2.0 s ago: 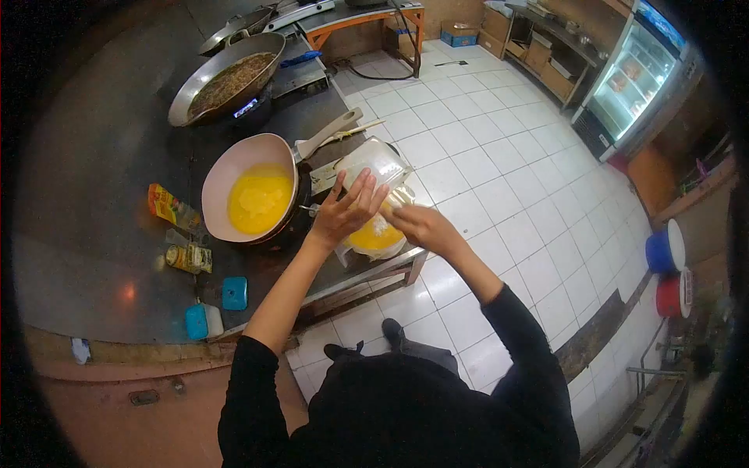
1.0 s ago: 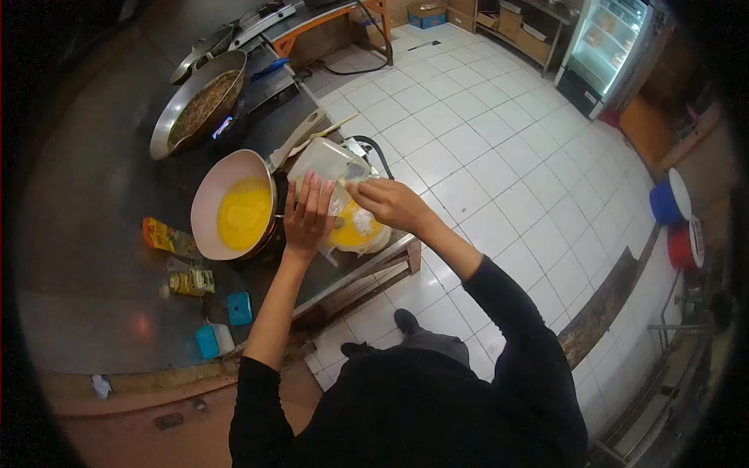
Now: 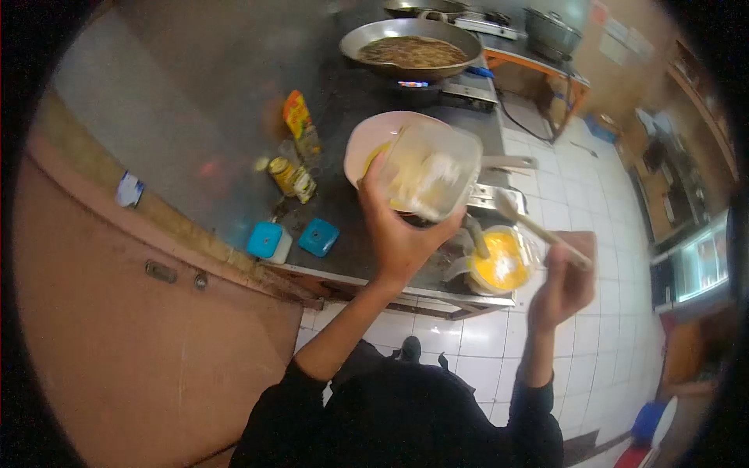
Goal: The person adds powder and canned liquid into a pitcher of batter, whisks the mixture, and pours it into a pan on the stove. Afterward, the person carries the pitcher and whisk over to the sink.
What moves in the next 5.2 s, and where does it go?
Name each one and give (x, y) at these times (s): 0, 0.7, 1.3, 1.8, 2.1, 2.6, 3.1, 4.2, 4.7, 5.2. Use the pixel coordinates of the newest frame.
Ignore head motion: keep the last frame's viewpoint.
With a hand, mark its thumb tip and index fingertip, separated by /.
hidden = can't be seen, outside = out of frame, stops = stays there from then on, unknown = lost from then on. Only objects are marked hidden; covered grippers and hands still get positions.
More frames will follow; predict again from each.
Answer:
clear plastic powder container: (428, 168) (283, 200) (290, 210) stops
blue container lid: (318, 238) (312, 234) (312, 216) (272, 206) (274, 204) stops
white measuring spoon: (536, 228) (277, 201) (277, 201) hidden hidden hidden hidden hidden hidden hidden
metal whisk: (477, 238) (477, 238) (477, 238) (477, 238) (477, 238) (477, 238) (485, 231) (461, 236) (451, 222) (467, 213)
left hand: (456, 216)/(389, 156) (284, 205)/(250, 191) (286, 214)/(253, 198) (278, 247)/(251, 229) (277, 244)/(253, 231) (410, 271)/(416, 261) (455, 252)/(454, 256) (467, 244)/(461, 239) (469, 243)/(462, 236) (469, 238)/(461, 240)
right hand: (546, 248)/(544, 245) (316, 240)/(317, 226) (306, 216)/(311, 206) (269, 206)/(272, 197) (272, 205)/(274, 197) (448, 221)/(471, 213) (465, 223)/(477, 233) (459, 233)/(467, 240) (460, 226)/(463, 230) (463, 229)/(470, 234)

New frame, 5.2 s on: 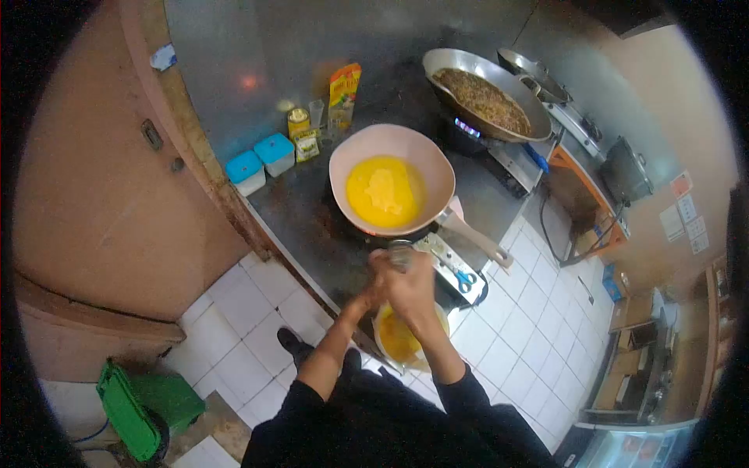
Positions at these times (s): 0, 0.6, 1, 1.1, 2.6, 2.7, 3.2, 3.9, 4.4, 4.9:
metal whisk: (400, 260) (397, 279) (418, 283) (395, 261) (405, 262) (404, 271) (380, 269) (396, 268) (383, 262) (385, 311)
left hand: (399, 287)/(394, 283) (389, 290)/(387, 281) (379, 284)/(382, 278) (388, 285)/(390, 278) (380, 289)/(381, 279) (381, 287)/(383, 276) (380, 288)/(382, 280) (381, 286)/(383, 281) (375, 286)/(376, 283) (388, 297)/(392, 290)
right hand: (375, 268)/(381, 278) (386, 271)/(392, 278) (399, 268)/(401, 276) (392, 266)/(396, 273) (387, 267)/(391, 273) (389, 272)/(390, 275) (382, 273)/(386, 277) (383, 274)/(387, 279) (386, 277)/(389, 277) (443, 300)/(424, 294)

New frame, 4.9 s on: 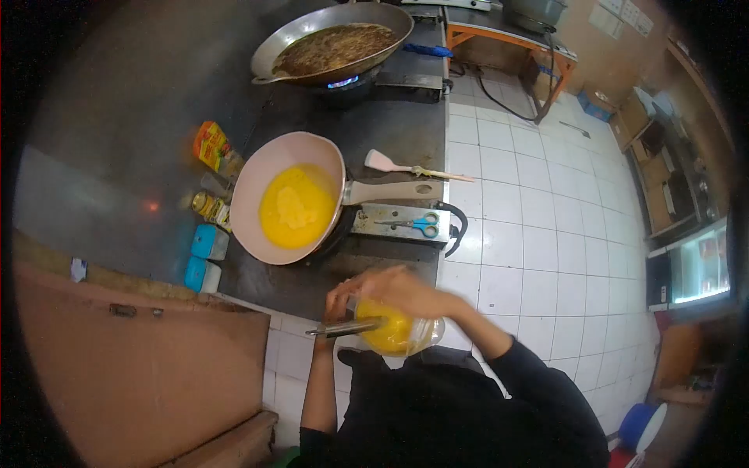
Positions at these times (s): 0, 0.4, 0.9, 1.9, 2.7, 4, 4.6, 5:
blue-handled scissors: (415, 223) (414, 223) (486, 277) (223, 321) (227, 319) (240, 314) (227, 312) (244, 304)
small tin can: (206, 205) (206, 205) (200, 204) (206, 268) (244, 294) (248, 295) stops
round gold can lid: (199, 201) (199, 201) (193, 202) (191, 267) (237, 295) (240, 295) stops
left hand: (354, 301)/(356, 290) (295, 306)/(300, 305) (197, 216)/(188, 197) (195, 279)/(184, 252) (233, 310)/(235, 283) (242, 308)/(238, 287) stops
right hand: (368, 296)/(360, 293) (433, 230)/(432, 218) (492, 303)/(502, 293) (227, 346)/(238, 342) (234, 340)/(240, 323) (250, 327)/(255, 309) (218, 319)/(236, 301) (244, 316)/(251, 306)

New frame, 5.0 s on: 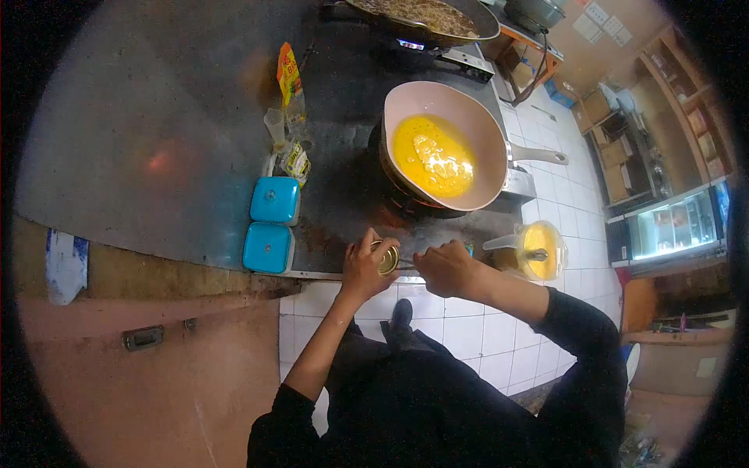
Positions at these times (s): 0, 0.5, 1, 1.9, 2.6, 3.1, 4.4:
blue-handled scissors: (428, 263) (431, 263) (430, 272) (433, 284) (425, 282) (440, 267) (416, 279)
right hand: (429, 279)/(429, 265) (423, 270)/(425, 268) (421, 279)/(416, 271) (430, 291)/(415, 268) (429, 292)/(418, 268) (438, 274)/(438, 274) (422, 285)/(412, 262)

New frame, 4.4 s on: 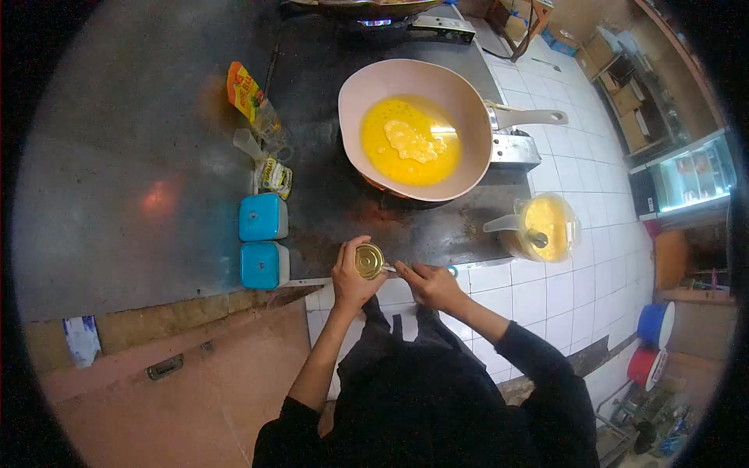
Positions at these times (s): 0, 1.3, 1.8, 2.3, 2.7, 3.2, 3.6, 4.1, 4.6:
blue container lid: (260, 216) (260, 216) (260, 216) (250, 198) (231, 265) (260, 279) (319, 274) stops
white measuring spoon: hidden hidden hidden hidden (252, 210) (309, 242) (368, 266) (375, 262) (385, 261)
blue-handled scissors: (415, 271) hidden (434, 241) stops
round gold can lid: (367, 260) (366, 265) (266, 267) (234, 208) (212, 298) (242, 309) (293, 297) (300, 302) (298, 302)
left hand: (383, 267)/(366, 239) (382, 270)/(373, 244) (267, 251)/(264, 243) (239, 209)/(229, 205) (217, 280)/(206, 277) (250, 295)/(239, 290) (304, 287)/(296, 280) (311, 294)/(303, 288) (308, 293)/(301, 287)
right hand: (413, 284)/(396, 262) (390, 264)/(388, 249) (368, 243)/(375, 241) (297, 239)/(295, 228) (257, 217)/(260, 210) (312, 241)/(314, 236) (370, 267)/(375, 266) (381, 256)/(381, 263) (403, 256)/(398, 257)

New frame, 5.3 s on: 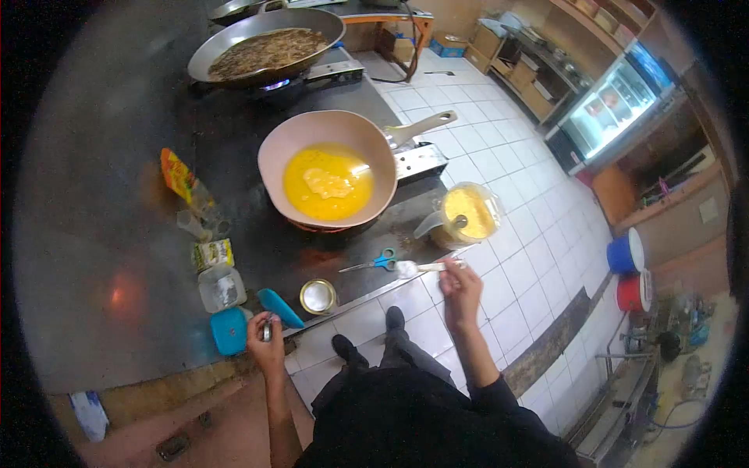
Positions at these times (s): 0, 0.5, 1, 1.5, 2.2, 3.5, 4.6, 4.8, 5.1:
blue container lid: (281, 308) (281, 299) (273, 303) (286, 336) (318, 295) (219, 287) stops
white measuring spoon: (426, 268) (478, 219) (430, 245) (253, 281) (216, 288) hidden hidden hidden hidden
small tin can: (318, 297) (318, 297) (318, 297) (318, 297) hidden (301, 292) (228, 243) (231, 240) (227, 230)
round gold can lid: (266, 331) (269, 324) (260, 326) (271, 350) (310, 302) (300, 292) (216, 236) (218, 234) (216, 225)
left hand: (275, 318)/(267, 314) (276, 308)/(267, 306) (268, 312)/(258, 309) (280, 342)/(268, 338) (317, 300)/(303, 297) (320, 287)/(298, 272) (227, 229)/(212, 218) (232, 225)/(213, 214) (237, 248)/(222, 240)
right hand: (452, 260)/(445, 260) (486, 232)/(486, 222) (465, 245)/(454, 246) (257, 273)/(258, 271) (336, 257)/(333, 260) (329, 317)/(330, 263) (358, 294)/(360, 271) (392, 277)/(387, 247) (400, 275)/(386, 249)

